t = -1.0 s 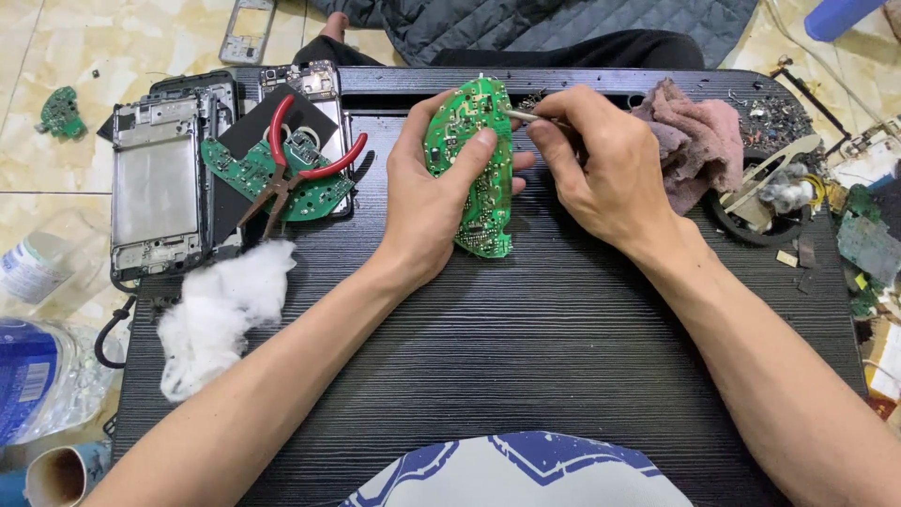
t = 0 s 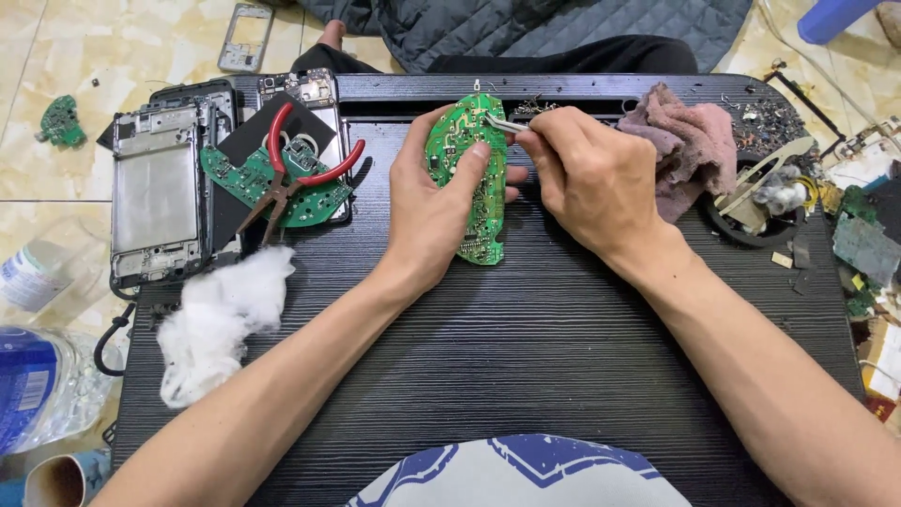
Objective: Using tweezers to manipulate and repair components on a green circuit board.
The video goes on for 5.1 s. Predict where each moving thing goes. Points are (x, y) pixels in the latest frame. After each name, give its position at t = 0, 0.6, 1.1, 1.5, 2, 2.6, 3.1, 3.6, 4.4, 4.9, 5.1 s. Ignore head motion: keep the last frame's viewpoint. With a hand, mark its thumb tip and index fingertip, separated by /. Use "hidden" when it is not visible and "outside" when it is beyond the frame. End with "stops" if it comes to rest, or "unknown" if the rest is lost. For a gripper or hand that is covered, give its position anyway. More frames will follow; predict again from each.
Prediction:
left hand: (486, 152)/(471, 108) (485, 142)/(458, 102) (476, 142)/(452, 105) (486, 143)/(470, 103) (489, 148)/(473, 105) (491, 153)/(477, 111) (487, 146)/(475, 104) (494, 155)/(482, 115) (499, 157)/(490, 114) stops
right hand: (529, 134)/(532, 130) (511, 128)/(522, 134) (518, 112)/(525, 125) (527, 125)/(532, 130) (540, 123)/(544, 128) (523, 131)/(535, 133) (520, 124)/(529, 142) (523, 134)/(545, 132) (540, 122)/(529, 145) (540, 124)/(525, 154) (542, 123)/(532, 158)

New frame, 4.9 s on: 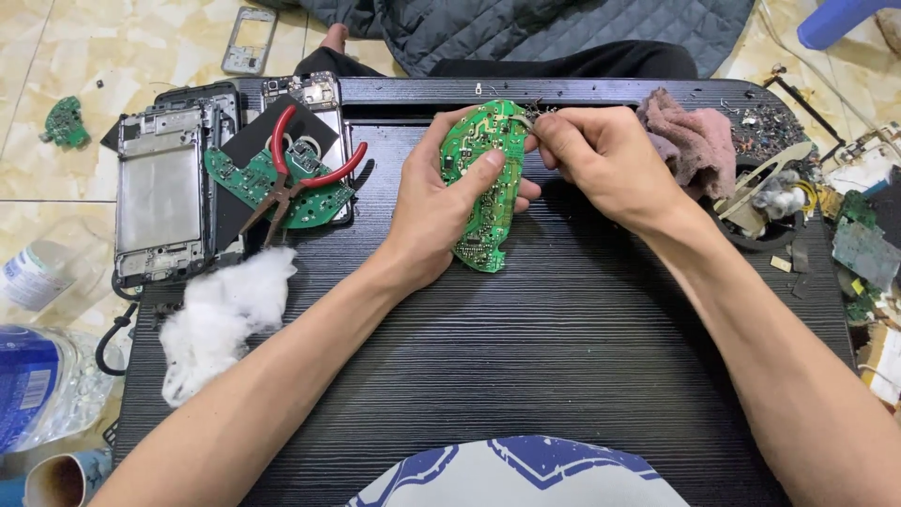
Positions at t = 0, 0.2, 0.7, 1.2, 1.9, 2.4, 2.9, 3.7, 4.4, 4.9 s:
right hand: (542, 124)/(527, 154) (544, 123)/(534, 157) (545, 121)/(557, 165) (550, 121)/(573, 168) (539, 129)/(533, 170) (532, 140)/(543, 141) (542, 126)/(537, 153) (544, 112)/(538, 137) (537, 123)/(536, 139) (536, 128)/(541, 131)

